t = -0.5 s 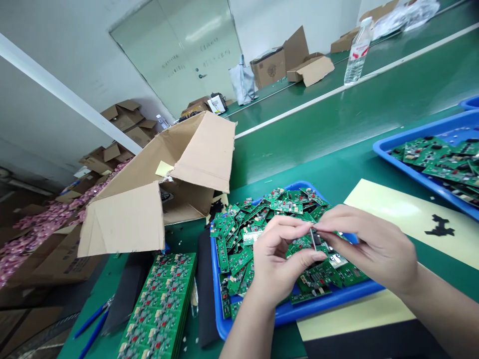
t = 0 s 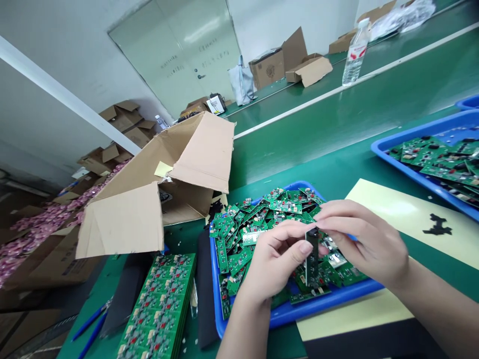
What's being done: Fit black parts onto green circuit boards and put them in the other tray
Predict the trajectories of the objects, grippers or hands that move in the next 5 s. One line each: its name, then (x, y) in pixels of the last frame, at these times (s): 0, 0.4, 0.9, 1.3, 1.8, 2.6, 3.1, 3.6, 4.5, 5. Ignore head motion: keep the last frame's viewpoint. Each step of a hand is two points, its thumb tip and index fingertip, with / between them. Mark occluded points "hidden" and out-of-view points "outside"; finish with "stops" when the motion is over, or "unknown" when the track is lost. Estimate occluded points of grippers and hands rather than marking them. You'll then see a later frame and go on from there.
small green circuit board with black pad: (311, 255) (304, 261) (310, 239) (307, 235) (306, 234) (312, 238) (315, 238) (315, 240) stops
left hand: (319, 250)/(328, 239) (321, 250)/(321, 237) (329, 250)/(318, 228) (323, 244)/(312, 223) (317, 237)/(309, 221) (307, 243)/(310, 236) (309, 244)/(310, 236) (306, 243)/(310, 237) (331, 258)/(315, 227) (329, 248)/(316, 222)
right hand: (327, 225)/(315, 233) (325, 224)/(310, 216) (317, 226)/(318, 231) (316, 228)/(319, 238) (317, 230)/(318, 238) (319, 238)/(326, 249) (320, 236)/(330, 248) (320, 238)/(334, 248) (326, 246)/(319, 236) (321, 233)/(312, 236)

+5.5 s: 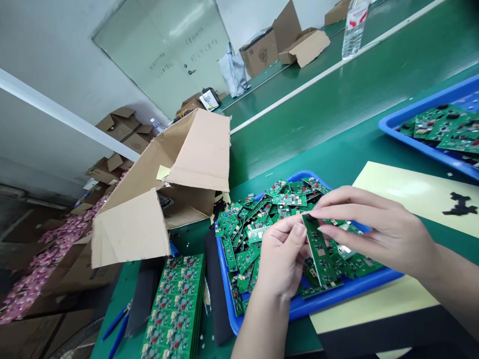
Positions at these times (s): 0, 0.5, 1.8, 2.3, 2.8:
small green circuit board with black pad: (320, 251) (326, 254) (459, 156) hidden hidden
black foam sheet on yellow backing: (378, 319) (378, 319) (378, 319) (378, 319) (366, 323)
left hand: (309, 224)/(320, 218) (315, 227)/(330, 222) (319, 289)/(314, 268) outside/(324, 346) (356, 356)/(336, 325)
right hand: (324, 224)/(311, 223) (330, 223)/(318, 222) (453, 135)/(434, 140) unknown

